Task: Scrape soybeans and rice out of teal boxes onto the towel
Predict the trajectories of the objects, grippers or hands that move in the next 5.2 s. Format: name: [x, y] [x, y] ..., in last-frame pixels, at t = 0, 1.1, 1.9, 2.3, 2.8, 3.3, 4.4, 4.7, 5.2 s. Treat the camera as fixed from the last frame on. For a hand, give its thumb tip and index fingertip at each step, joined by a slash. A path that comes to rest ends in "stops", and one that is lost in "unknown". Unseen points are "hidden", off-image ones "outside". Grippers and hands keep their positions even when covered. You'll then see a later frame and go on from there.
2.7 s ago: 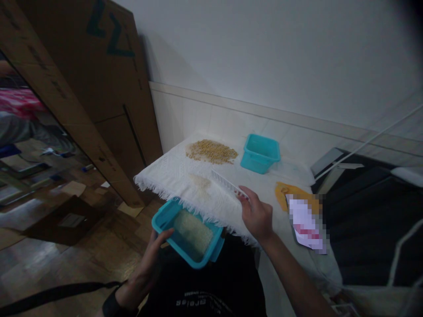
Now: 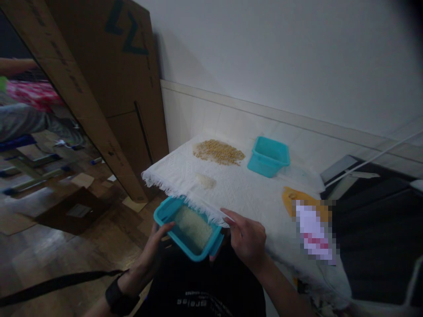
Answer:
white slotted plastic scraper: [211, 211] [223, 192] [216, 186] [211, 201] [200, 210] [223, 184] [219, 202] [214, 207] [215, 207]
right hand: [228, 217]/[222, 212] [236, 199]/[234, 196] [228, 194]/[225, 192] [226, 204]/[220, 201] [224, 220]/[214, 216] [236, 190]/[233, 188] [235, 209]/[228, 204] [234, 219]/[225, 215] [234, 217]/[227, 210]

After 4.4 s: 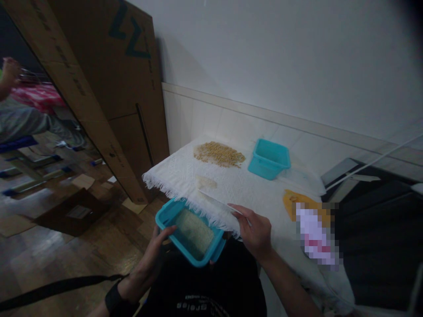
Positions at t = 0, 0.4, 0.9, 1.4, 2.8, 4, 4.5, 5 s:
teal plastic box with rice: [190, 232] [190, 232] [190, 231] [188, 230] [188, 230] [180, 223] stops
white slotted plastic scraper: [221, 205] [215, 210] [216, 209] [211, 206] [209, 208] [198, 187] [192, 190] [212, 198]
left hand: [177, 225]/[174, 217] [175, 225]/[173, 218] [176, 224]/[174, 217] [174, 224]/[171, 214] [174, 223]/[172, 216] [164, 217]/[163, 212] unknown
right hand: [236, 212]/[229, 207] [235, 222]/[226, 218] [236, 220]/[229, 213] [230, 215]/[222, 210] [228, 220]/[221, 213] [210, 195]/[204, 191] [208, 198]/[200, 193] [223, 206]/[216, 199]

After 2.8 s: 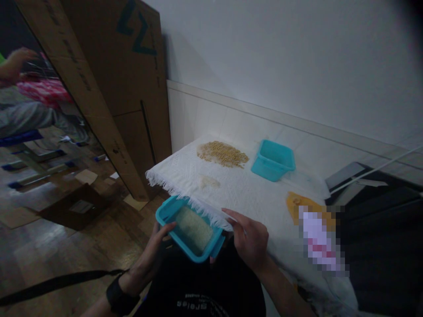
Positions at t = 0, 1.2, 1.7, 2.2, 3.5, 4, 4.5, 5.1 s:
teal plastic box with rice: [190, 229] [182, 221] [182, 221] [183, 221] [187, 226] stops
white slotted plastic scraper: [213, 208] [202, 186] [196, 188] [217, 197] [219, 195] [215, 195] [209, 198] [213, 197]
left hand: [177, 221]/[175, 214] [167, 214]/[166, 209] unknown
right hand: [232, 220]/[226, 213] [214, 195]/[208, 191] [212, 198]/[204, 193] [227, 206]/[221, 199] [231, 204]/[224, 199] [226, 205]/[221, 198] [227, 217]/[216, 211] [224, 207]/[218, 201]

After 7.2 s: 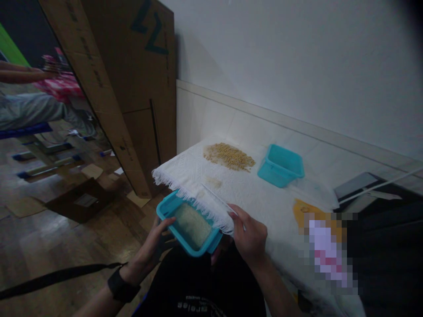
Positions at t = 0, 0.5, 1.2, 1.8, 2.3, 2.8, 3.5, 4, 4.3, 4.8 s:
white slotted plastic scraper: [222, 202] [215, 198] [241, 189] [238, 199] [232, 204] [229, 213] [232, 212] [220, 209] [210, 215] [224, 201]
right hand: [233, 213]/[229, 207] [224, 208]/[220, 202] [252, 199]/[250, 193] [249, 211]/[246, 205] [242, 218]/[239, 211] [243, 231]/[239, 222] [244, 227]/[241, 219] [235, 221]/[232, 215] [231, 232]/[225, 222] [235, 210]/[230, 205]

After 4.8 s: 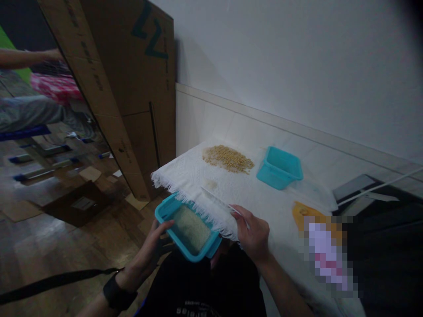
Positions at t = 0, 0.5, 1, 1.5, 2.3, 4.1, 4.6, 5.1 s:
white slotted plastic scraper: [223, 204] [218, 199] [224, 205] [230, 195] [214, 205] [214, 206] [204, 210] [219, 187]
right hand: [235, 214]/[230, 208] [229, 208]/[225, 204] [238, 216]/[233, 209] [241, 205]/[238, 200] [232, 218]/[223, 213] [226, 218]/[222, 213] [220, 219]/[214, 212] [230, 195]/[227, 191]

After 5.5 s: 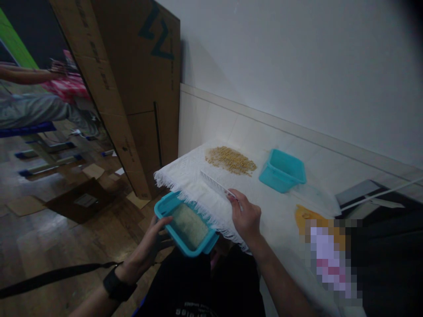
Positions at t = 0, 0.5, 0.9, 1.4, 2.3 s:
white slotted plastic scraper: [219, 186] [208, 204] [225, 196] [227, 198] [223, 177]
right hand: [230, 197]/[227, 192] [223, 215]/[216, 208] [237, 207]/[233, 201] [235, 210]/[232, 204] [234, 187]/[231, 183]

